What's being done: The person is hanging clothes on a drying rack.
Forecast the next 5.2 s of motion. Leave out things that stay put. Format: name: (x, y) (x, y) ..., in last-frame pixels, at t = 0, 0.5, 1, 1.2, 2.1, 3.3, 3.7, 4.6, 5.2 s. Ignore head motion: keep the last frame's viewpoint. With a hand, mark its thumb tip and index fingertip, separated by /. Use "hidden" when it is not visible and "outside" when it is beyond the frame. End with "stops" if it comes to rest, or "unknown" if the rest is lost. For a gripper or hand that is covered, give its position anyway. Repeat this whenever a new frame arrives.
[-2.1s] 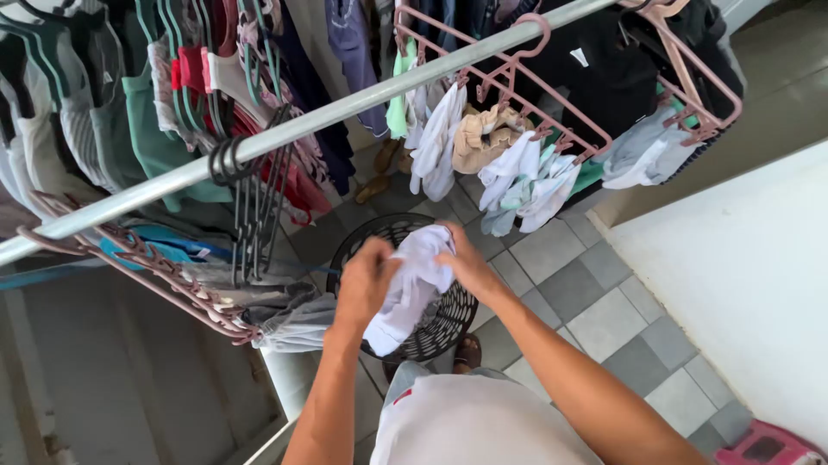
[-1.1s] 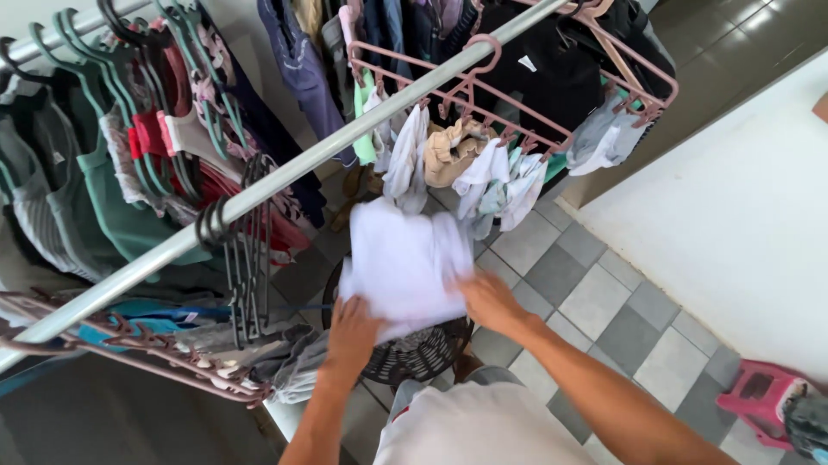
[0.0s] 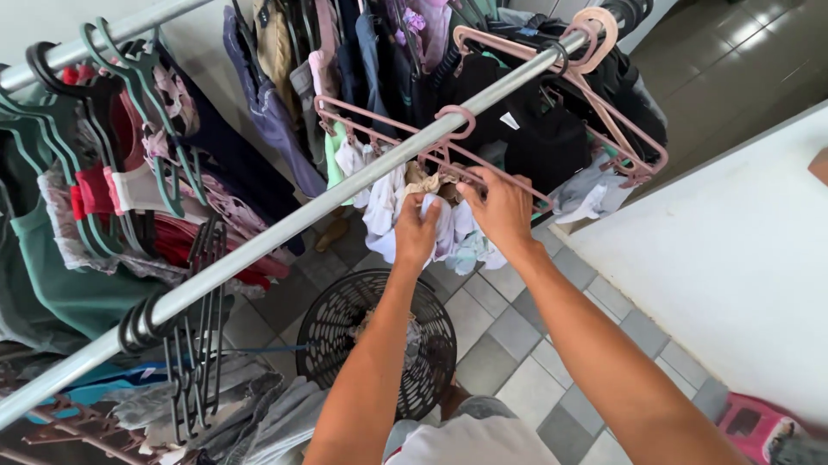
lavender underwear: (437, 230) (441, 229) (450, 223) (454, 223) (435, 258) (433, 233) stops
cream rainbow-print underwear: (364, 328) (364, 328) (364, 328) (364, 328) hidden (380, 328) (380, 322) (376, 361) (389, 347)
left hand: (437, 202)/(431, 204) (437, 200)/(436, 196) (440, 190)/(438, 186) (445, 189)/(444, 186) (420, 271)/(410, 257) (378, 354)/(375, 355) (374, 345)/(370, 344) (304, 428)/(302, 427) (402, 388)/(354, 351)
right hand: (459, 188)/(471, 171) (458, 187)/(466, 170) (462, 186)/(465, 172) (464, 186)/(465, 170) (446, 256)/(454, 232) (423, 346)/(423, 342) (424, 348)/(422, 345) (441, 293)/(427, 285) (433, 285)/(391, 288)

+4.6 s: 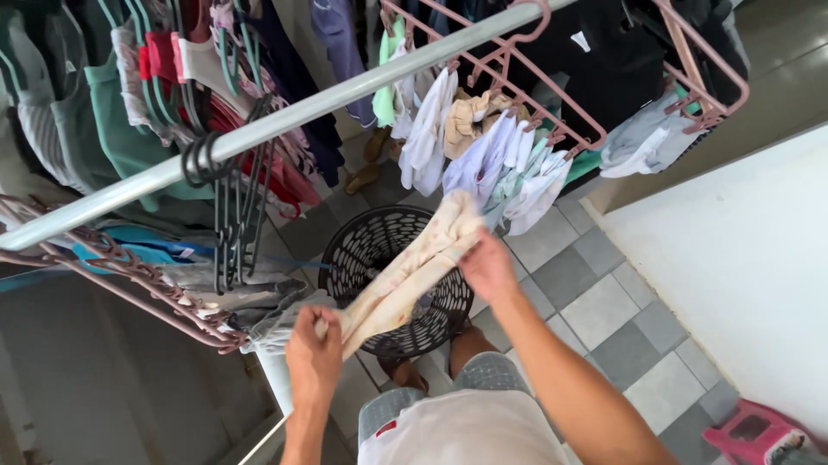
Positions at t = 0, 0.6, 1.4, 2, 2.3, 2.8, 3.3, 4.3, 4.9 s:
cream rainbow-print underwear: (408, 274) (428, 248) (459, 279) (461, 257) (456, 250) (402, 197) (443, 170) (447, 156) (444, 164)
left hand: (333, 320)/(332, 318) (432, 295)/(391, 255) (387, 249)/(388, 246) (398, 238)/(412, 251) (379, 223)/(400, 224) (447, 210)/(452, 186) (434, 104)/(429, 119) (459, 98)/(449, 97) (457, 103)/(454, 102)
right hand: (477, 227)/(464, 220) (480, 197)/(437, 197) (477, 242)/(447, 244) (509, 232)/(491, 224) (522, 225)/(511, 212) (455, 215)/(461, 161) (491, 88)/(527, 48) (478, 75)/(477, 79) (472, 75)/(466, 80)

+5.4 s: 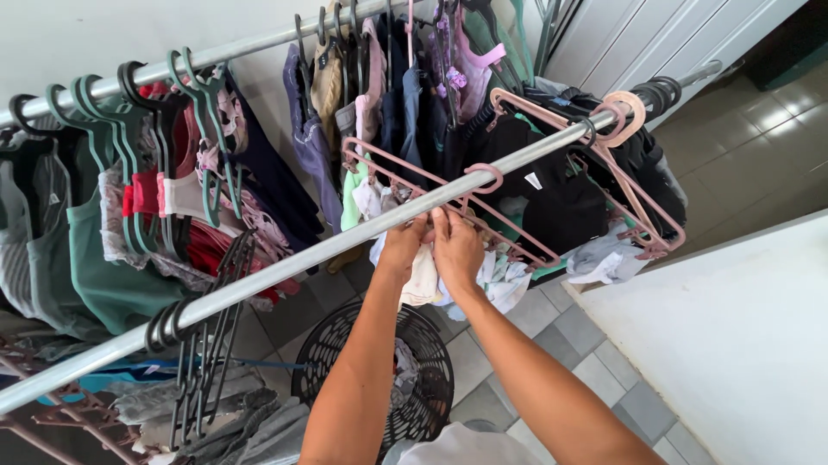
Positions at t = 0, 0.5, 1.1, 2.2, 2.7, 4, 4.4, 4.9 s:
cream rainbow-print underwear: (420, 274) (412, 274) (416, 271) (422, 243) stops
pink clip hanger with pastel laundry: (453, 203) (452, 206) (452, 209) (479, 229) (479, 229) (479, 229) (499, 217) (474, 213)
left hand: (423, 215)/(426, 210) (418, 230)/(419, 226) (421, 224)/(418, 222) (356, 364)/(354, 357) (363, 411)/(362, 409) (404, 416)/(402, 410) (460, 342)/(455, 334) (498, 251)/(477, 240)
right hand: (438, 209)/(434, 218) (434, 210)/(425, 215) (439, 229)/(436, 232) (544, 305)/(553, 291) (427, 413)/(423, 405) (487, 371)/(488, 359) (562, 299)/(574, 272) (525, 305)/(517, 278)

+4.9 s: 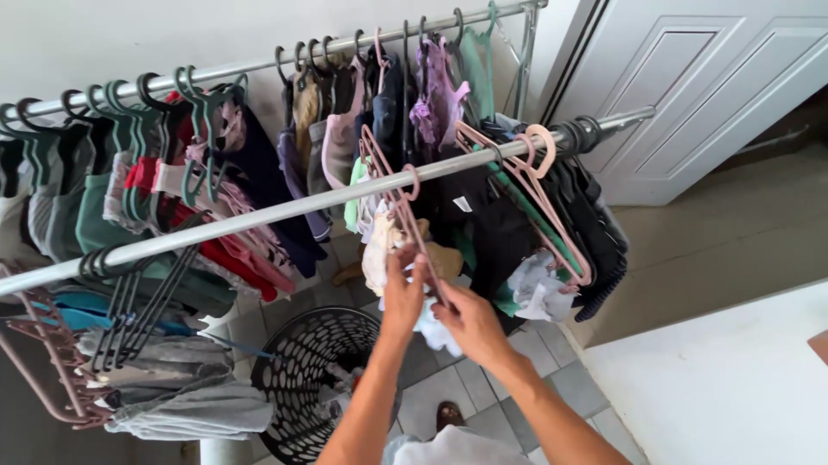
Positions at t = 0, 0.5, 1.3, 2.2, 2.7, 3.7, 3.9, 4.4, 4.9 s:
pink clip hanger with gray socks: (533, 213) (533, 213) (478, 195) (484, 192) (491, 225) stops
left hand: (423, 257)/(413, 246) (418, 257)/(418, 277) (425, 255)/(421, 274) (449, 247)/(440, 266) (397, 322)/(395, 319) (286, 451)/(288, 451) (295, 444)/(298, 444) (349, 444)/(347, 443) (347, 451)/(346, 452)
right hand: (435, 310)/(434, 284) (485, 243)/(516, 202) (522, 251)/(517, 231) (540, 232)/(545, 221) (495, 261)/(490, 257) (343, 398)/(342, 393) (353, 417)/(352, 413) (350, 415)/(344, 387) (367, 407)/(367, 397)

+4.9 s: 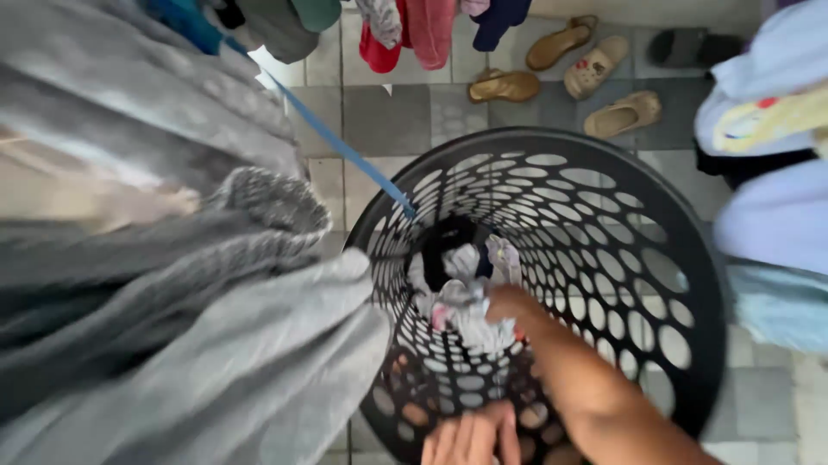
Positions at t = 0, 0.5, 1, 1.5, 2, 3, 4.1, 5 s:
white top with navy floral trim: (502, 262) (502, 262) (441, 305) outside hidden hidden hidden hidden
left hand: (501, 415)/(496, 413) (504, 408)/(496, 408) (500, 402)/(494, 404) (469, 401)/(478, 379) unknown
right hand: (483, 307)/(481, 290) (478, 275)/(479, 253) (453, 312)/(454, 307) outside unknown

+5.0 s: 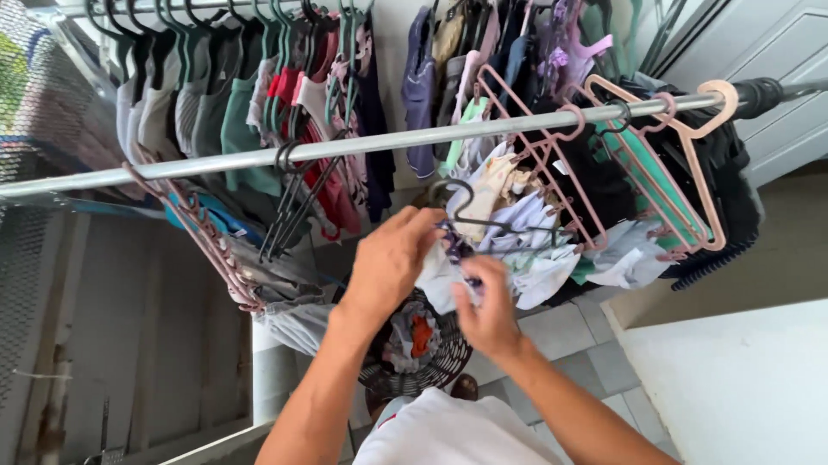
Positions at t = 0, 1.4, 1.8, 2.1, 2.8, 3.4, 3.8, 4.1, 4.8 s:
white top with navy floral trim: (450, 265) (457, 251) (455, 254) (463, 253) (470, 242) (502, 201) (514, 208) stops
black plastic hanger: (485, 230) (445, 206) (458, 209) (462, 206) (474, 192) (525, 143) (517, 139) hidden hidden
left hand: (437, 234)/(438, 219) (414, 221)/(410, 208) (407, 232)/(408, 209) (399, 235)/(396, 213) (393, 225)/(383, 215) (394, 282)/(388, 276) (400, 326)/(394, 321) (396, 349)/(393, 345) (416, 375)/(413, 377)
right hand: (459, 279)/(470, 261) (482, 218)/(484, 194) (481, 213)/(480, 202) (491, 206)/(490, 197) (500, 202)/(499, 191) (527, 157)/(528, 152) (521, 173)/(530, 158) (433, 300)/(430, 292) (424, 350)/(422, 346)

